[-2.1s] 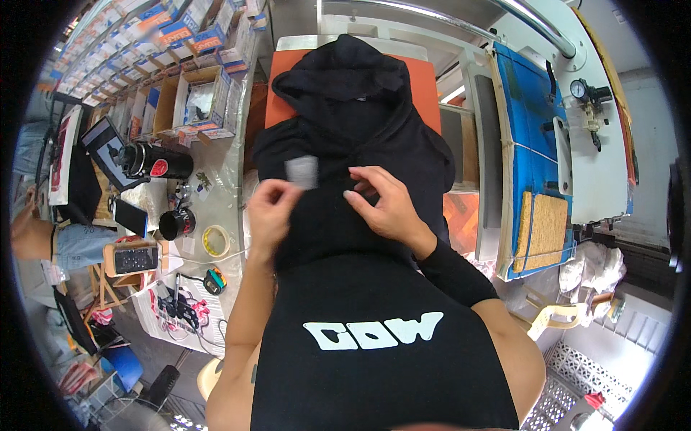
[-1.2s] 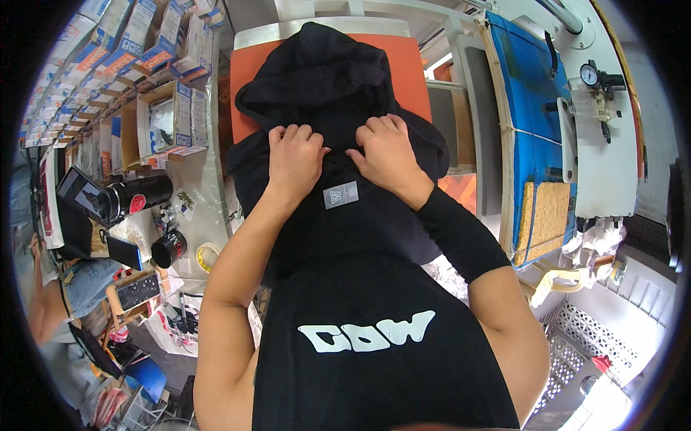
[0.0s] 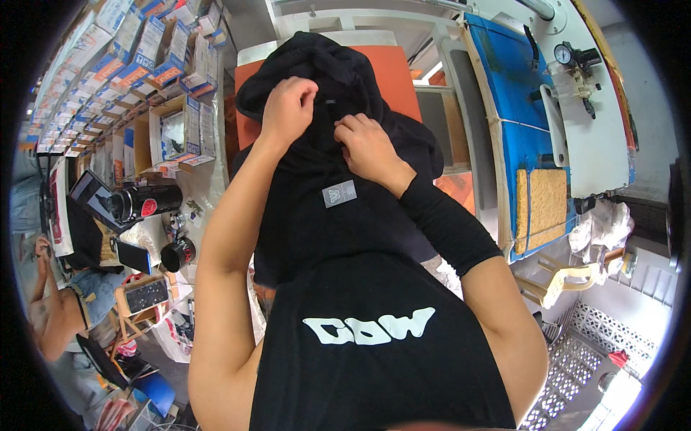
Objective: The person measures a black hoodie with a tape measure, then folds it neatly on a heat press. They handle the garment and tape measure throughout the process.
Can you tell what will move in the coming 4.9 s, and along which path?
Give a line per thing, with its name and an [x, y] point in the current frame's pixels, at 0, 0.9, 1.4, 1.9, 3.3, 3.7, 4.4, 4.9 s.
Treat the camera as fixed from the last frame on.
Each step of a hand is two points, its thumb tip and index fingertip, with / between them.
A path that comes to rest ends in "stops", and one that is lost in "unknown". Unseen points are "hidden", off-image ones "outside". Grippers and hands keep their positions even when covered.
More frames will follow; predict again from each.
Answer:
small grey logo transfer label: [339, 193] [339, 193] [339, 193] [339, 193] [337, 138] [338, 121] stops
black hoodie: [337, 162] [337, 165] [339, 163] [337, 165] [337, 176] [339, 169] stops
left hand: [313, 97]/[313, 94] [323, 148]/[320, 105] [309, 95]/[327, 90] [294, 108]/[324, 88] [315, 139]/[308, 122] [328, 155]/[319, 153] [324, 160]/[332, 135] [322, 161]/[333, 136]
right hand: [347, 146]/[339, 136] [347, 146]/[329, 102] [347, 145]/[331, 100] [340, 139]/[344, 93] [344, 140]/[348, 137] [353, 145]/[363, 143] [353, 160]/[343, 137] [358, 159]/[345, 139]

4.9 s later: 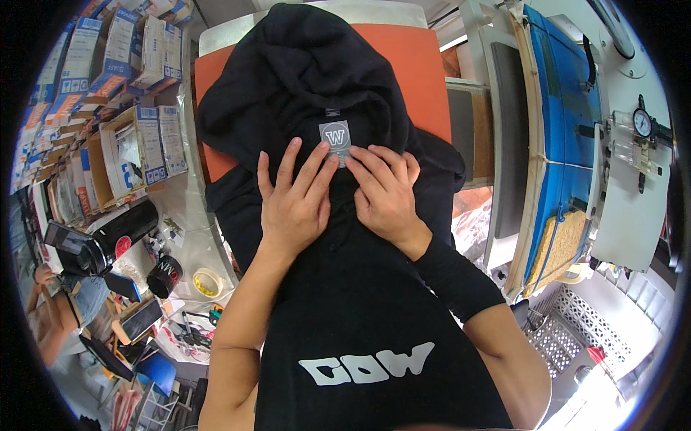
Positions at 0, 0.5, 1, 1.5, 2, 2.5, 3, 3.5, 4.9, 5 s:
black hoodie: [339, 189] [339, 189] [339, 189] [341, 177] [326, 276] stops
heat press head with blue platen and control box: [592, 164] [592, 164] [592, 164] [592, 164] [592, 164] [584, 171] [552, 209] [463, 275] [332, 287] [332, 261]
left hand: [319, 187]/[335, 157] [321, 187]/[332, 157] [320, 167]/[332, 142] [287, 81]/[305, 55] [206, 249]/[205, 241] [237, 270]/[239, 265] [300, 288]/[295, 287] [295, 304]/[291, 302] [300, 308]/[304, 310] [307, 312]/[309, 308]
right hand: [365, 185]/[350, 161] [364, 184]/[350, 159] [351, 171]/[345, 157] [341, 95]/[348, 59] [599, 260]/[596, 255] [584, 223]/[597, 226] [561, 260]/[574, 250] [463, 321]/[558, 369] [373, 371]/[397, 379] [358, 352]/[374, 339]

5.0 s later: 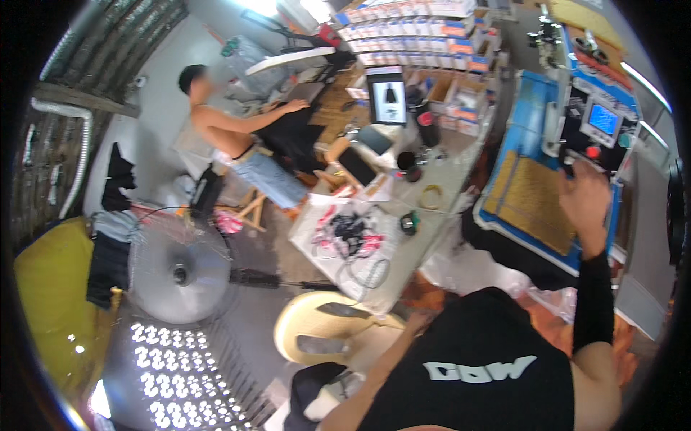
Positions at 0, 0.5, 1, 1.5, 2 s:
left hand: [429, 317]/[431, 318] [424, 314]/[424, 311] [427, 337]/[422, 339] [434, 330]/[433, 332] [438, 331]/[436, 334]

